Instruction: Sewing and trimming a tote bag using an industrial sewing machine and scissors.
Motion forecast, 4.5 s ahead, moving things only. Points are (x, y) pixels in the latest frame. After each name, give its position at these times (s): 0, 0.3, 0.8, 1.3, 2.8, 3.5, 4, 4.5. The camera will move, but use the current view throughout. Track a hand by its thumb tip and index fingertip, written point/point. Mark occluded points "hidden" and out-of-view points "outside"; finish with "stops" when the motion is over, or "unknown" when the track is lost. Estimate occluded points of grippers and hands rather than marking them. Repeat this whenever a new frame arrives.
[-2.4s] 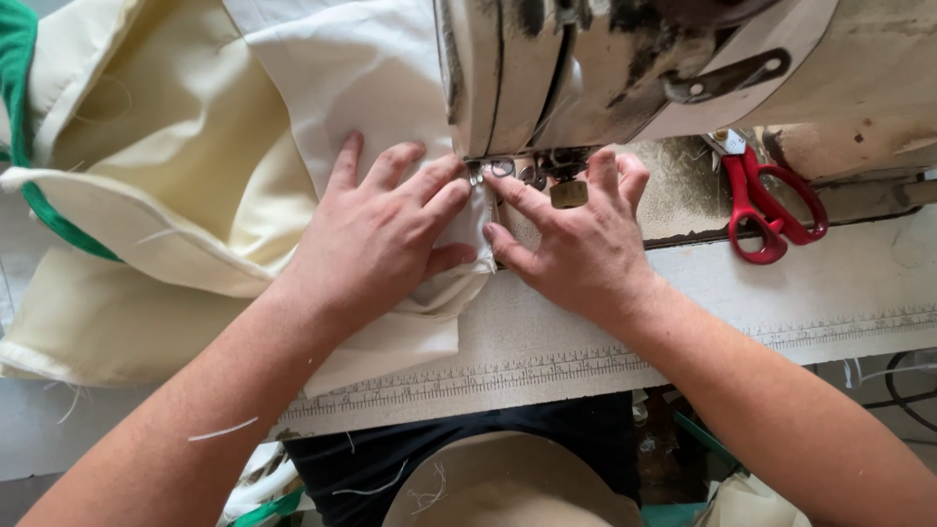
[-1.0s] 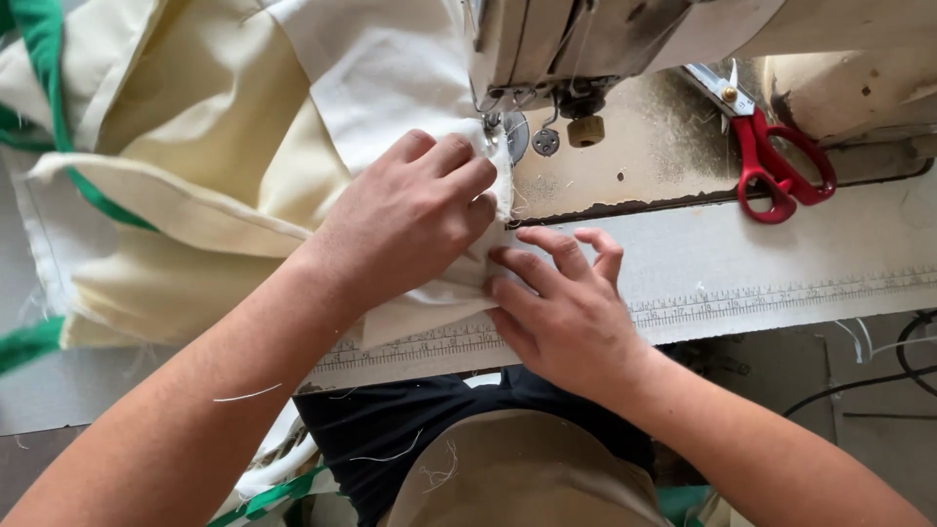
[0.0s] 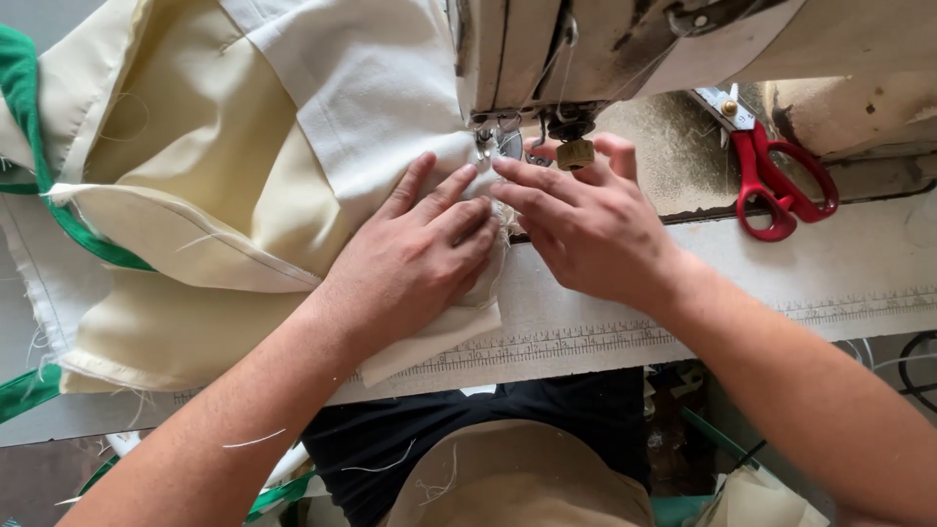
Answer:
cream tote bag with green handles: (263, 168) (257, 165) (259, 142) (263, 154) (262, 141) (254, 118) stops
left hand: (486, 252)/(491, 223) (495, 258)/(497, 226) (466, 250)/(498, 205) (464, 143)/(460, 149) (489, 234)/(473, 221) (484, 209)/(471, 188) (476, 187)/(467, 185) (487, 212)/(476, 192)
right hand: (513, 209)/(491, 190) (519, 210)/(503, 194) (509, 207)/(496, 170) (503, 264)/(491, 238) (494, 274)/(495, 251) (493, 248)/(487, 219) (503, 249)/(492, 224) (499, 255)/(491, 222)

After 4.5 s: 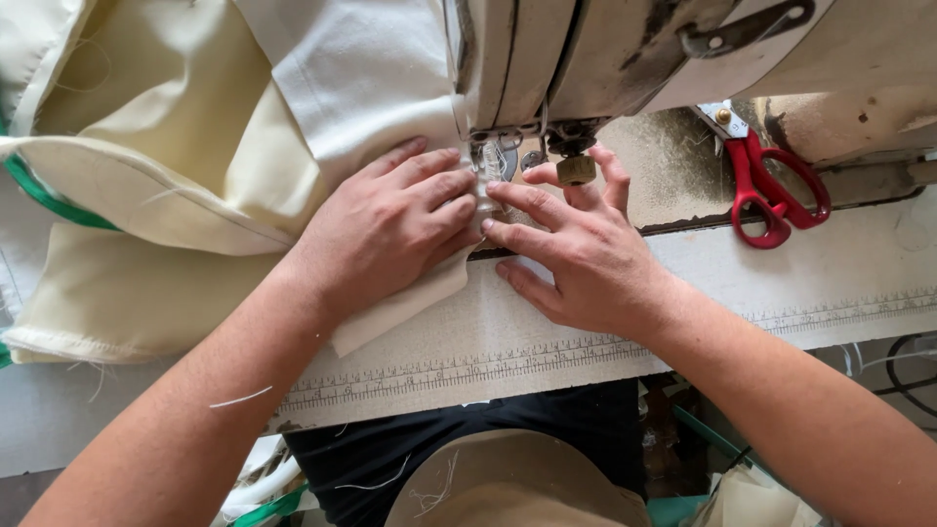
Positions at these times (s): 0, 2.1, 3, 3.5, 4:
cream tote bag with green handles: (242, 132) (227, 82) (245, 146) (251, 167) (257, 171)
red-handled scissors: (751, 164) (751, 164) (650, 229) (623, 245) (655, 230)
left hand: (484, 223)/(471, 203) (471, 180)/(441, 113) (459, 198)/(443, 156) (450, 166)/(430, 195) (467, 190)/(439, 153)
right hand: (496, 265)/(487, 233) (795, 203)/(798, 189) (640, 291)/(733, 244) (625, 302)/(702, 270) (638, 284)/(737, 255)

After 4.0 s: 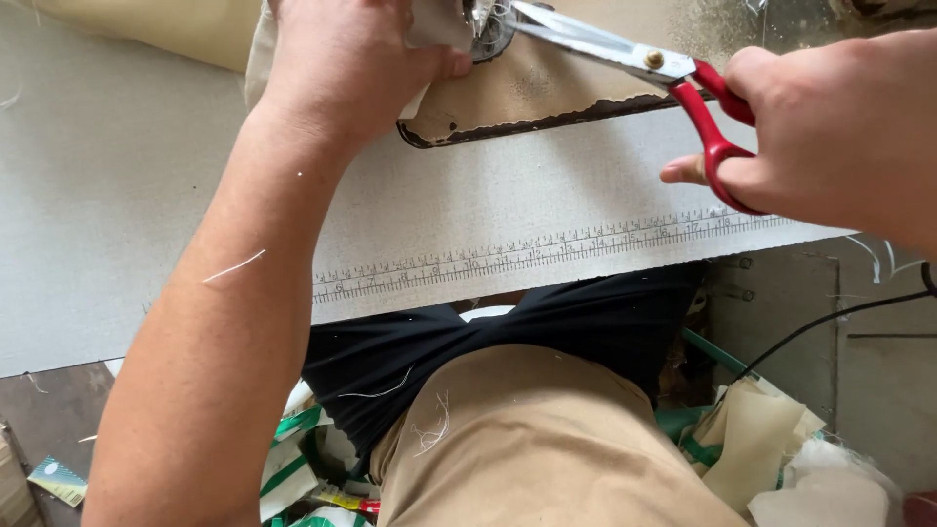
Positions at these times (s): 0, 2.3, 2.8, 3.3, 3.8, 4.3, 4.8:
cream tote bag with green handles: (205, 26) hidden hidden (286, 16) outside (70, 37) (124, 65)
red-handled scissors: (685, 81) hidden hidden (786, 62) (801, 5) stops

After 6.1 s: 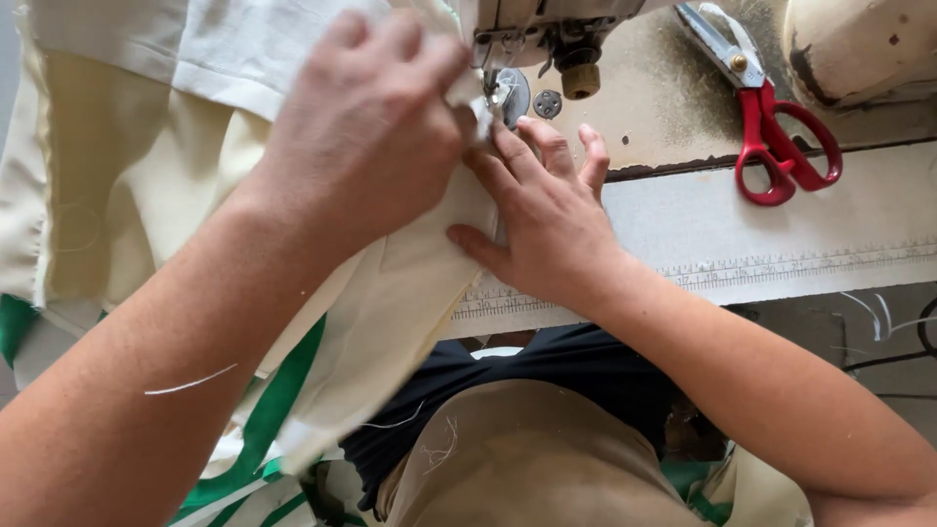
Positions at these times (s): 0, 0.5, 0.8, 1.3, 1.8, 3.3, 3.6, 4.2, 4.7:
cream tote bag with green handles: (227, 161) (232, 165) (238, 171) (250, 187) (252, 196) (253, 225) (242, 209) (245, 203) (239, 212)
left hand: (447, 122)/(443, 127) (446, 117)/(450, 115) (477, 162)/(477, 140) (457, 64)/(434, 95) (474, 187)/(482, 187) (467, 149)/(471, 108) (474, 164)/(492, 129) (475, 169)/(495, 129) (516, 280)/(484, 190)
right hand: (454, 231)/(473, 154) (456, 236)/(480, 150) (457, 229)/(483, 181) (464, 238)/(482, 174) (487, 237)/(503, 209) (481, 255)/(489, 152) (608, 196)/(626, 127) (867, 112)/(897, 94) (560, 343)/(542, 342)

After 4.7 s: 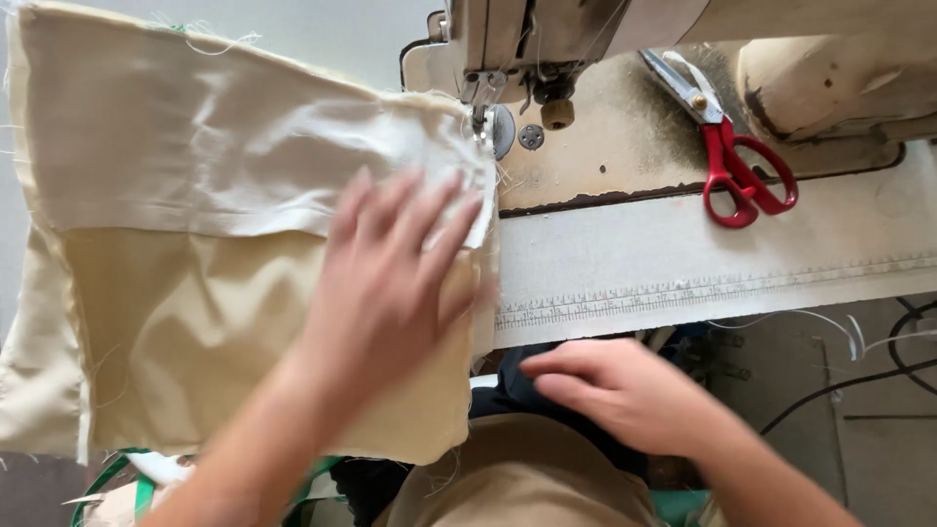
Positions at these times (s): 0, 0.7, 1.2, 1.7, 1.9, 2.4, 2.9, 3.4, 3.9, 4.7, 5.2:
cream tote bag with green handles: (249, 242) (245, 215) (259, 236) (251, 256) (266, 247) (266, 195) (267, 226) (270, 212) (267, 199) (261, 204) (248, 211)
left hand: (503, 305)/(474, 222) (243, 136)/(262, 116) (256, 71)/(272, 89) (470, 334)/(496, 318) (473, 269)/(484, 206) (455, 241)/(472, 230) (474, 247)/(478, 237) (476, 207)/(486, 178) (311, 256)/(218, 206) (261, 155)/(243, 138) (401, 338)/(425, 308)
right hand: (547, 366)/(530, 367) (420, 399)/(407, 378) (406, 407)/(405, 424) (511, 240)/(485, 228) (498, 241)/(502, 234) (446, 306)/(476, 258) (459, 305)/(484, 265) (470, 270)/(489, 229) (482, 396)/(476, 384) (461, 396)/(470, 398) (475, 322)/(461, 317)

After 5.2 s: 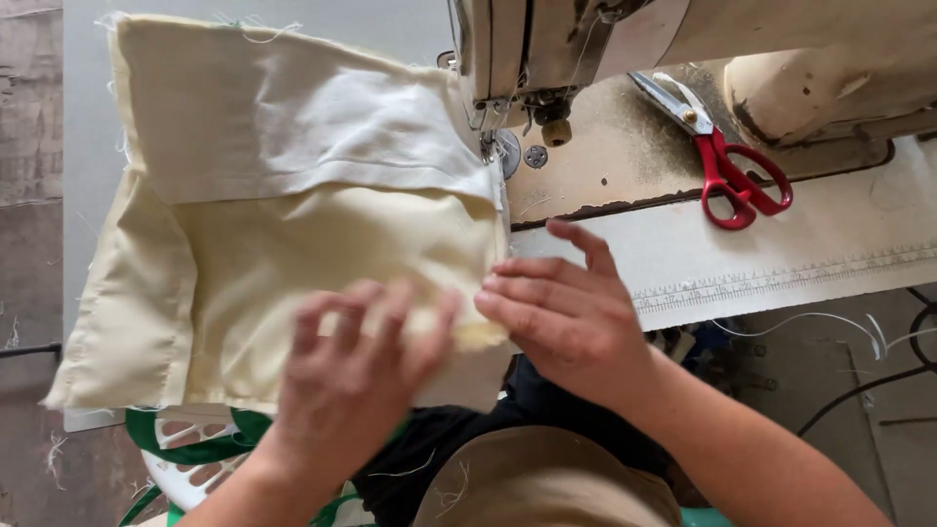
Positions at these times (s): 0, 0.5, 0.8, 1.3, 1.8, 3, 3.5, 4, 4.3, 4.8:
cream tote bag with green handles: (293, 220) (299, 232) (303, 231) (313, 246) (320, 247) (312, 240) (307, 209) (304, 189) (314, 202) (309, 197)
left hand: (424, 328)/(443, 298) (478, 262)/(487, 251) (429, 238)/(459, 187) (445, 250)/(473, 205) (480, 215)/(490, 144) (478, 239)/(500, 230) (469, 217)/(495, 196) (445, 241)/(461, 229) (500, 326)/(503, 320) (476, 219)/(486, 200)
right hand: (488, 312)/(476, 308) (496, 295)/(509, 263) (482, 314)/(488, 263) (499, 317)/(493, 260) (509, 193)/(488, 195) (493, 287)/(496, 260) (484, 283)/(488, 232) (499, 317)/(502, 276) (522, 289)/(514, 260) (499, 297)/(503, 256)

